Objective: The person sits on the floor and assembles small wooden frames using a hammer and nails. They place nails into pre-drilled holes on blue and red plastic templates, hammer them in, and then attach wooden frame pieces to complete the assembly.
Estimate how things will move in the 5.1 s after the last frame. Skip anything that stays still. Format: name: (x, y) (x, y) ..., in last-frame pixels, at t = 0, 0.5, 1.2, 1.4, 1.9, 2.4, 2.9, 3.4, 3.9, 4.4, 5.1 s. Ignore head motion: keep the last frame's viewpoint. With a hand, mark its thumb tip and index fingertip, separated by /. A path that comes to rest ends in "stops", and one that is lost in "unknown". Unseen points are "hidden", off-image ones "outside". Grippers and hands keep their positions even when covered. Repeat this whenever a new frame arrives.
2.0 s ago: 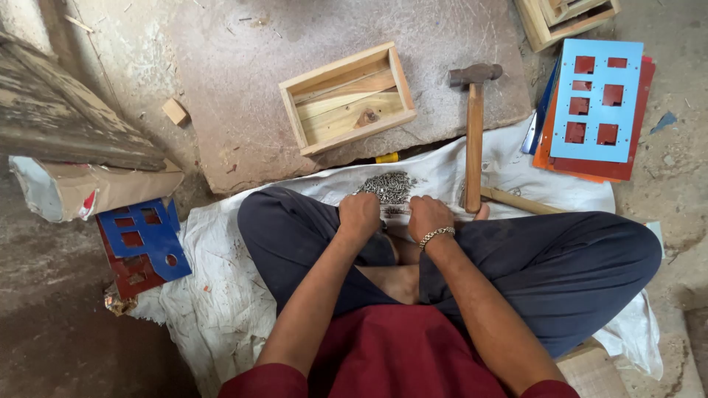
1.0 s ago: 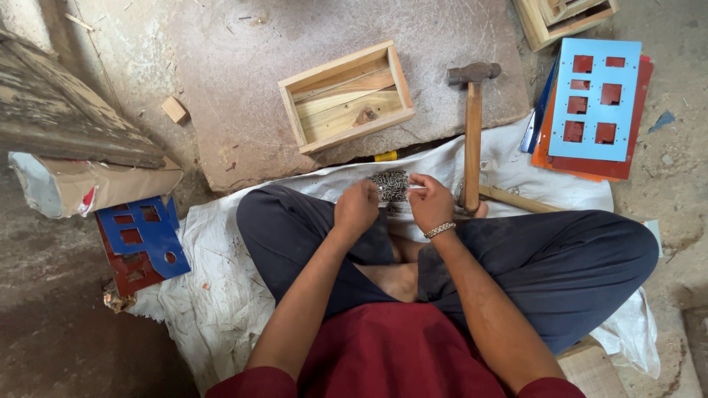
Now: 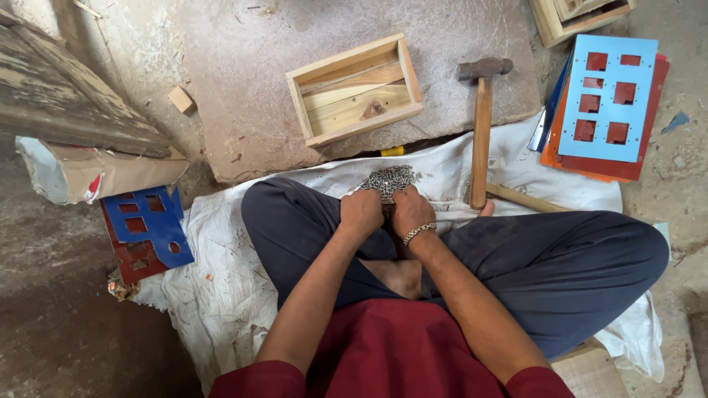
left hand: (375, 210)/(374, 207) (376, 208)/(376, 205) (385, 206)/(377, 203) (381, 205)/(377, 201) (387, 198)/(385, 199) (391, 209)/(385, 208) (393, 207)/(388, 207) (389, 210)/(388, 207) (395, 206)/(392, 204) (400, 189)/(388, 181) (399, 208)/(394, 206)
right hand: (401, 202)/(395, 200) (400, 184)/(400, 182) (406, 197)/(404, 197) (405, 196)/(403, 197) (413, 181)/(417, 176) (412, 202)/(412, 197) (412, 200)/(409, 200) (416, 179)/(422, 175) (412, 203)/(409, 201) (417, 177)/(423, 167) (424, 201)/(429, 202)

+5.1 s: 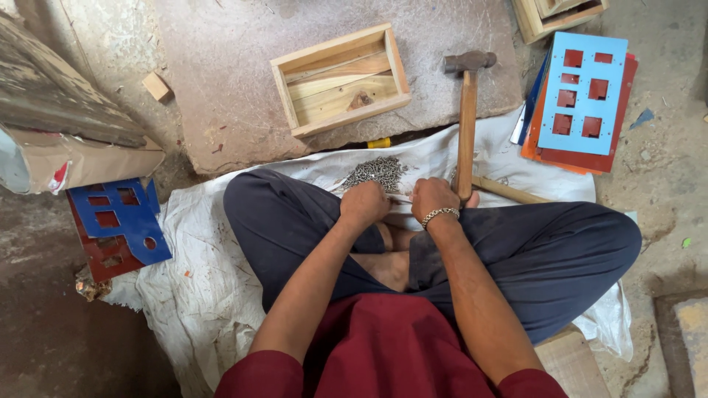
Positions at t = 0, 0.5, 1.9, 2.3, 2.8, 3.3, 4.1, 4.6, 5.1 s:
light blue plastic plate with cutouts: (583, 94) (583, 94) (395, 39) (341, 66) (342, 67) (344, 75) stops
left hand: (385, 201)/(380, 199) (394, 201)/(379, 199) (276, 78)/(274, 73) (274, 70)/(274, 68) (289, 69)/(286, 67) (279, 58)/(275, 54) (279, 35)/(286, 36) (281, 61)/(283, 56) (281, 66)/(281, 60)
right hand: (411, 195)/(415, 195) (422, 179)/(426, 173) (414, 111)/(416, 91) (370, 114)/(379, 72) (381, 97)/(387, 76) (385, 101)/(385, 75) (391, 108)/(387, 83) (387, 85)/(410, 67) (379, 88)/(396, 74)

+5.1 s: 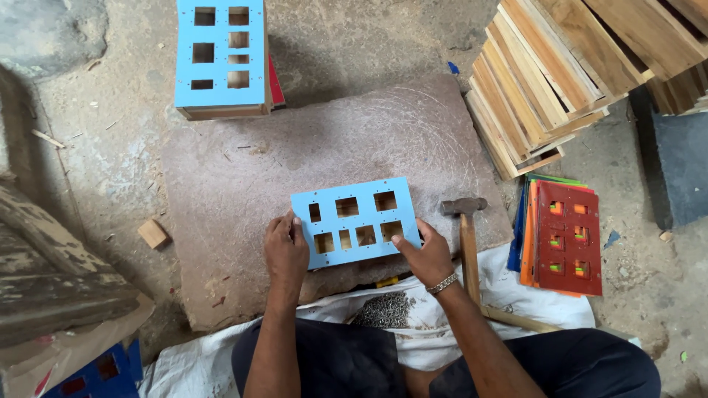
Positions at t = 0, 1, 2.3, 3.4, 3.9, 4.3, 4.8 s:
ball-peen hammer with wooden handle: (468, 248) (462, 251) (466, 247) (433, 210) (424, 208) (425, 206) (434, 198)
left hand: (297, 219)/(294, 210) (392, 316)/(392, 315) (391, 175)/(391, 172) (389, 182)/(377, 165) (387, 182)/(373, 168) stops
right hand: (395, 237)/(406, 219) (451, 293)/(470, 275) (459, 272)/(453, 261) (434, 246)/(443, 215) (433, 246)/(438, 212) (434, 246)/(439, 211) (437, 240)/(445, 207)

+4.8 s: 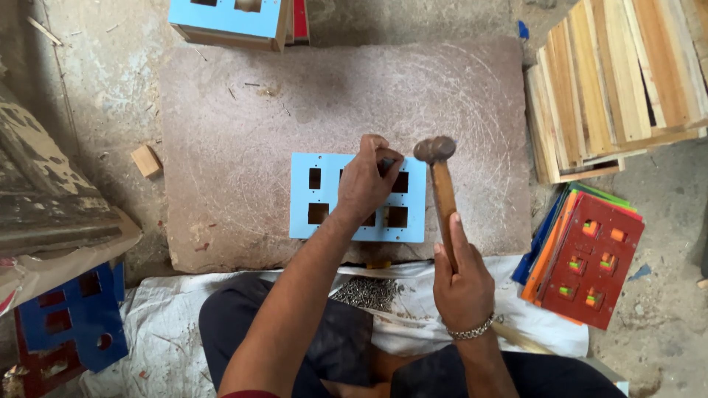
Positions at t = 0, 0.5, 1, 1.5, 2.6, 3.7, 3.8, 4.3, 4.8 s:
ball-peen hammer with wooden handle: (445, 201) (446, 204) (519, 206) (439, 203) (468, 271) (472, 272) (472, 271) (412, 231) (358, 181)
left hand: (398, 164)/(380, 147) (397, 166)/(382, 142) (383, 163)/(376, 150) (383, 164)/(376, 154) (385, 306)/(388, 300) (324, 151)/(329, 146) (326, 153)/(330, 147) (322, 150)/(324, 144) (323, 154)/(297, 119)
right hand: (435, 248)/(454, 215) (437, 250)/(456, 220) (465, 244)/(484, 234) (428, 242)/(447, 216) (459, 288)/(479, 265) (469, 286)/(475, 261) (466, 281)/(472, 257) (405, 279)/(429, 243) (360, 225)/(368, 189)

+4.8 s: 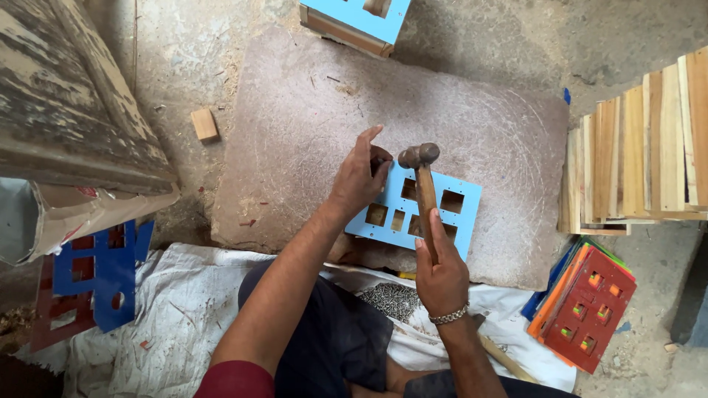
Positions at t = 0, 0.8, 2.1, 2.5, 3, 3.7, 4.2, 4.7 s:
light blue plastic plate with cutouts: (414, 208) (414, 208) (415, 217) (417, 214) (428, 233) (433, 207) (440, 238) (438, 233)
open wooden box frame: (414, 211) (414, 211) (415, 221) (415, 217) (427, 236) (435, 200) (440, 220) (439, 214)
ball-peen hammer with wooden handle: (426, 199) (463, 189) (429, 324) (478, 289) (475, 331) (474, 328) (536, 317) (565, 278)
left hand: (388, 164)/(377, 125) (378, 162)/(372, 129) (400, 179)/(397, 157) (387, 256)/(375, 254) (421, 197)/(417, 161) (430, 180)/(438, 169) (455, 249)/(450, 204) (451, 248)/(448, 206)
right hand: (417, 241)/(434, 209) (448, 245)/(476, 214) (414, 362)/(441, 337) (463, 302)/(493, 277) (459, 345)/(490, 321) (459, 344)/(484, 323) (495, 357)/(544, 342) (519, 331)/(559, 315)

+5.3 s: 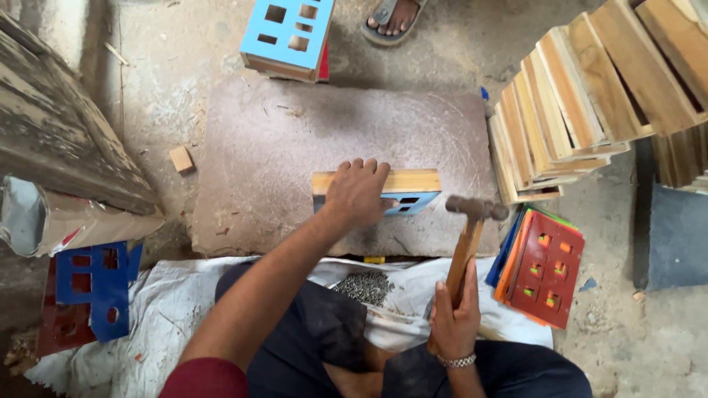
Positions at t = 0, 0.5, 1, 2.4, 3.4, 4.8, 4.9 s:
light blue plastic plate with cutouts: (382, 203) (365, 202) (358, 200) stops
open wooden box frame: (378, 185) (364, 205) (358, 204) stops
ball-peen hammer with wooden handle: (461, 260) (447, 280) (440, 264) (442, 282) (423, 201) (415, 186) (408, 189)
left hand: (393, 206)/(381, 173) (378, 184)/(363, 165) (375, 302)/(374, 293) (388, 163)/(392, 157) (382, 164)/(382, 135) (383, 164)/(368, 126) (383, 163)/(369, 125)
right hand: (439, 287)/(469, 261) (437, 290)/(456, 272) (427, 271)/(446, 257) (434, 290)/(451, 273) (414, 235)/(430, 208) (410, 224)/(422, 192) (409, 225)/(419, 193)

